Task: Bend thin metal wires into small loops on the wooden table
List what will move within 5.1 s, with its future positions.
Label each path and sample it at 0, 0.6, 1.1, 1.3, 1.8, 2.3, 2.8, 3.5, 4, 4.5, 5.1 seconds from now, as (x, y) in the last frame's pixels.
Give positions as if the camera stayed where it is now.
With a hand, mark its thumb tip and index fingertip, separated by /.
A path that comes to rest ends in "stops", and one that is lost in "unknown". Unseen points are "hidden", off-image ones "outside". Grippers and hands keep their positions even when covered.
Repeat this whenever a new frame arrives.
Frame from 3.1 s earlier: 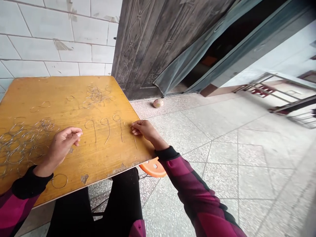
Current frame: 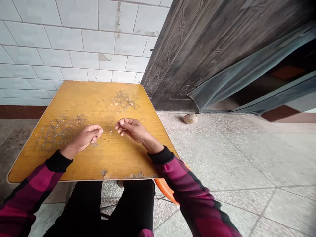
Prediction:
thin silver wire: (110, 129) (111, 129) (109, 126) (107, 127) (110, 133) (109, 134) (103, 124) (98, 130) (107, 133) (115, 128) (110, 133)
left hand: (105, 131)/(100, 135) (104, 131)/(102, 127) (103, 131)/(102, 129) (103, 129)/(100, 121) (104, 131)/(104, 125) (107, 133)/(106, 135) (105, 127)/(104, 129) (100, 122)/(97, 125) (110, 126)/(109, 130) (116, 133)/(116, 135) (107, 127)/(107, 132)
right hand: (120, 122)/(118, 126) (120, 126)/(120, 129) (118, 126)/(119, 128) (115, 130)/(116, 131) (115, 131)/(117, 134) (113, 132)/(115, 135) (109, 138)/(106, 133) (103, 141)/(105, 146) (120, 127)/(114, 124) (118, 128)/(117, 132) (112, 136)/(112, 138)

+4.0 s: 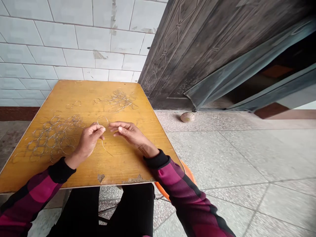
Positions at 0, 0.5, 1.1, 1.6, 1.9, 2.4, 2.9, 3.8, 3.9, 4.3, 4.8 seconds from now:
thin silver wire: (103, 135) (111, 130) (106, 135) (107, 135) (110, 134) (109, 133) (109, 134) (131, 123) (131, 125) (116, 136) (114, 137)
left hand: (106, 128)/(105, 132) (113, 135)/(113, 138) (103, 129)/(103, 135) (101, 127)/(101, 132) (103, 128)/(102, 132) (111, 136)/(112, 139) (116, 140)/(113, 145) (124, 165)/(119, 172) (122, 166)/(117, 172) (107, 132)/(106, 136) (107, 132)/(104, 138)
right hand: (116, 129)/(110, 126) (114, 130)/(114, 134) (108, 138)/(108, 140) (110, 138)/(107, 136) (112, 133)/(110, 132) (112, 133)/(111, 134) (113, 133)/(114, 136) (133, 119)/(133, 121) (133, 119)/(134, 122) (115, 135)/(116, 137) (115, 135)/(112, 134)

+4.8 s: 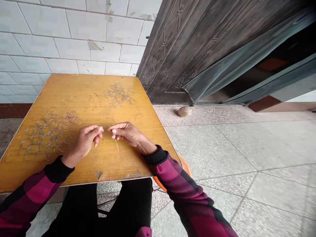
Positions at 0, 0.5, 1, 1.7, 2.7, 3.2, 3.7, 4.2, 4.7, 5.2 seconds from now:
thin silver wire: (111, 133) (111, 133) (111, 133) (108, 134) (108, 132) (109, 134) (105, 130) (106, 131) (108, 132) (108, 132)
left hand: (104, 128)/(101, 134) (106, 129)/(104, 135) (107, 128)/(107, 133) (105, 126)/(104, 129) (101, 124)/(101, 127) (105, 127)/(104, 131) (101, 124)/(100, 127) (100, 124)/(100, 126) (103, 126)/(103, 129) (104, 126)/(104, 129)
right hand: (112, 131)/(110, 130) (111, 127)/(111, 129) (113, 122)/(112, 127) (110, 127)/(109, 131) (111, 126)/(109, 126) (111, 130)/(111, 134) (112, 126)/(108, 128) (108, 128)/(107, 127) (108, 125)/(111, 129) (109, 123)/(112, 129)

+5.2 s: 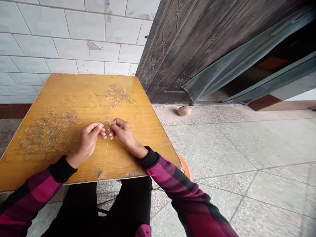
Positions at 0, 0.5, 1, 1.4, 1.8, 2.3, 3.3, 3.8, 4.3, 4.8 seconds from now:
thin silver wire: (107, 130) (108, 129) (127, 123) (126, 120) stops
thin silver wire: hidden hidden hidden hidden (69, 146) (71, 147) (60, 143) (78, 126) (89, 128) (95, 120)
left hand: (103, 125)/(104, 128) (103, 123)/(102, 126) (101, 126)/(101, 128) (92, 120)/(92, 120) (65, 116)/(65, 114) (64, 152)/(67, 154) (59, 141)/(58, 144) (77, 125)/(76, 125) (85, 128)/(86, 130) (81, 130)/(82, 134)
right hand: (108, 122)/(111, 128) (109, 122)/(112, 128) (130, 115)/(131, 120) (131, 113)/(131, 115) (123, 121)/(122, 119) (111, 132)/(111, 133) (110, 134)/(110, 135) (104, 134)/(103, 131) (92, 131)/(95, 134) (106, 119)/(106, 123)

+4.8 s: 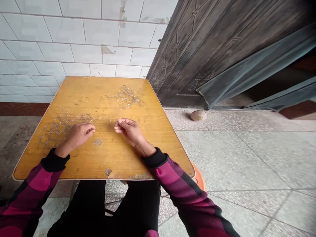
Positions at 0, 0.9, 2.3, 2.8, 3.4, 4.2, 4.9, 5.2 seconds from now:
thin silver wire: (108, 120) (101, 124) (108, 146) (108, 136) (107, 133) (98, 120) (96, 122) (93, 121)
left hand: (93, 130)/(94, 133) (95, 124)/(96, 126) (109, 146)/(110, 147) (110, 143)/(108, 147) (109, 138)/(109, 141) (102, 120)/(101, 121) (100, 116)/(96, 118) (94, 112)/(88, 118)
right hand: (118, 120)/(117, 124) (110, 124)/(110, 126) (111, 132)/(110, 139) (109, 131)/(110, 134) (111, 127)/(110, 126) (106, 130)/(108, 131) (96, 139)/(98, 145) (99, 145)/(98, 150)

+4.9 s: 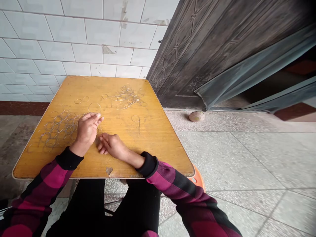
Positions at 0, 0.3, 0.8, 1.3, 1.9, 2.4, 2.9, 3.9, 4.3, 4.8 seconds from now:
thin silver wire: (98, 120) (95, 119) (109, 136) (100, 128) (114, 126) (111, 127) (115, 127) (114, 122) (113, 123) (117, 124)
left hand: (101, 115)/(98, 117) (95, 111)/(90, 116) (112, 123)/(106, 128) (99, 114)/(92, 119) (116, 128)/(116, 130) (107, 120)/(107, 123) (109, 122)/(108, 125) (117, 128)/(117, 130) (117, 129)/(116, 131) (119, 134)/(116, 139)
right hand: (97, 138)/(99, 144) (100, 144)/(99, 149) (105, 133)/(103, 134) (99, 148)/(97, 146) (115, 123)/(115, 127) (117, 123)/(117, 126) (116, 125)/(114, 124) (117, 122)/(117, 127) (117, 123)/(117, 128) (120, 123)/(121, 127)

